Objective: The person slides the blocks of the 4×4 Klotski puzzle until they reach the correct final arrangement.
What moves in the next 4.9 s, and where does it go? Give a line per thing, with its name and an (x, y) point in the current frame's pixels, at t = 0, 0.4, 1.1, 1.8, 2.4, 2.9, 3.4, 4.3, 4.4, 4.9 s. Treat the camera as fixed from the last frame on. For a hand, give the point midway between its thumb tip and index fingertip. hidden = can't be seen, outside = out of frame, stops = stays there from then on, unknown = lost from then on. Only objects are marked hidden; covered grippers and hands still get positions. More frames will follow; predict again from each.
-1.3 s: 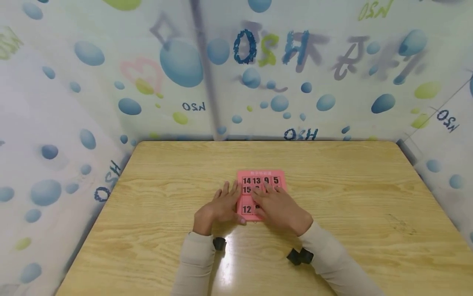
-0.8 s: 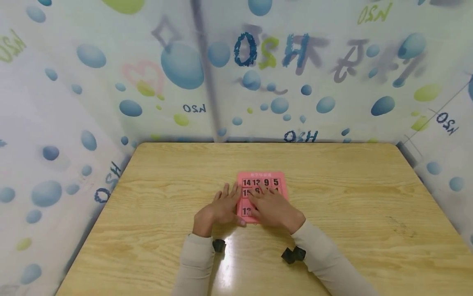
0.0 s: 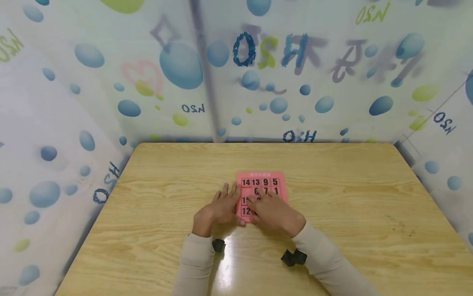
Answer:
pink number 13 tile: (256, 183) (256, 183) (256, 183) (257, 182) (252, 182) (246, 182) stops
right hand: (244, 210) (243, 195) (241, 197) (248, 190) (245, 192) (238, 193) (259, 189) (250, 193) (249, 193) (266, 193)

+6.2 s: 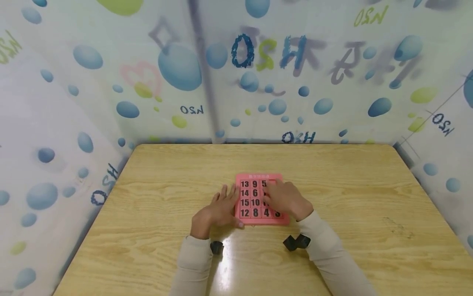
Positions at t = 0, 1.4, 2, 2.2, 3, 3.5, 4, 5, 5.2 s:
pink number 2 tile: hidden hidden hidden hidden (276, 201) (275, 193) stops
pink number 3 tile: (277, 213) (277, 213) (277, 213) (277, 213) (277, 213) (277, 213) (278, 213) (277, 206) (277, 202)
right hand: (260, 198) (269, 197) (270, 195) (270, 204) (270, 206) (269, 200) (276, 219) (276, 217) (274, 212)

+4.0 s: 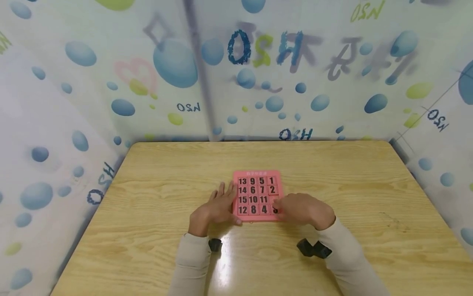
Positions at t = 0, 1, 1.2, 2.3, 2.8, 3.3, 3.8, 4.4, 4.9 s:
pink number 3 tile: (275, 210) (274, 203) (274, 199) stops
pink number 4 tile: (264, 210) (264, 210) (264, 210) (269, 209) (275, 209) hidden hidden (275, 208) (275, 208)
pink number 8 tile: (253, 210) (253, 210) (253, 210) (253, 210) (253, 210) (254, 210) (258, 209) (264, 209) (264, 209)
right hand: (274, 216) (274, 214) (271, 209) (265, 221) (276, 223) (252, 220) (256, 220) (263, 217) (251, 222)

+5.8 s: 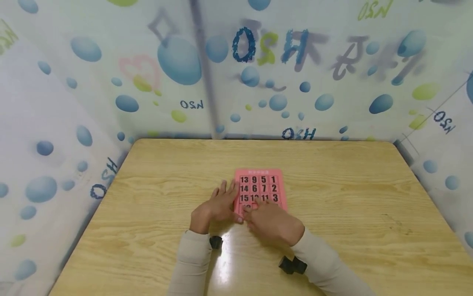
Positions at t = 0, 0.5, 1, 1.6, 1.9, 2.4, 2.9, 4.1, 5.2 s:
pink number 15 tile: (244, 198) (244, 198) (244, 198) (244, 198) (244, 203) (243, 207) stops
pink number 14 tile: (244, 188) (244, 188) (244, 188) (244, 188) (244, 188) (244, 188) (244, 188) (244, 195) (244, 198)
right hand: (240, 217) (246, 216) (251, 219) (237, 210) (237, 213) (237, 218) (236, 213) (238, 206) (237, 194)

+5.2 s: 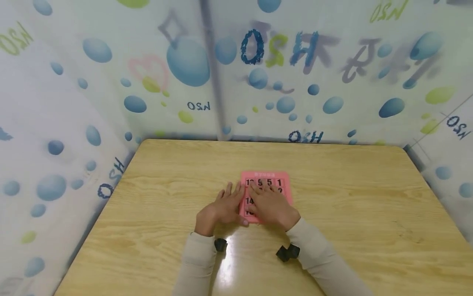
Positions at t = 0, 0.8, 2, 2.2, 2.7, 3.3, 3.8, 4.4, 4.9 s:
pink number 9 tile: (260, 183) (260, 183) (257, 182) (253, 182) stops
right hand: (243, 197) (243, 201) (250, 192) (247, 192) (245, 192) (265, 189) (264, 191) (254, 194) (257, 190)

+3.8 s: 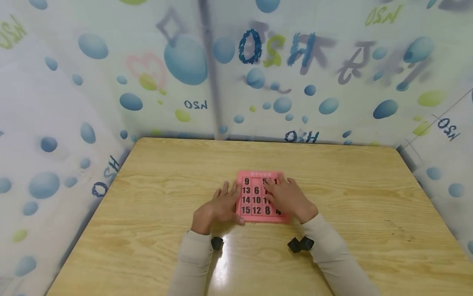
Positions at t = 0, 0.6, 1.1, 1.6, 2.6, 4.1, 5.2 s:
right hand: (260, 190) (251, 193) (254, 189) (269, 188) (261, 193) (270, 193) (269, 199)

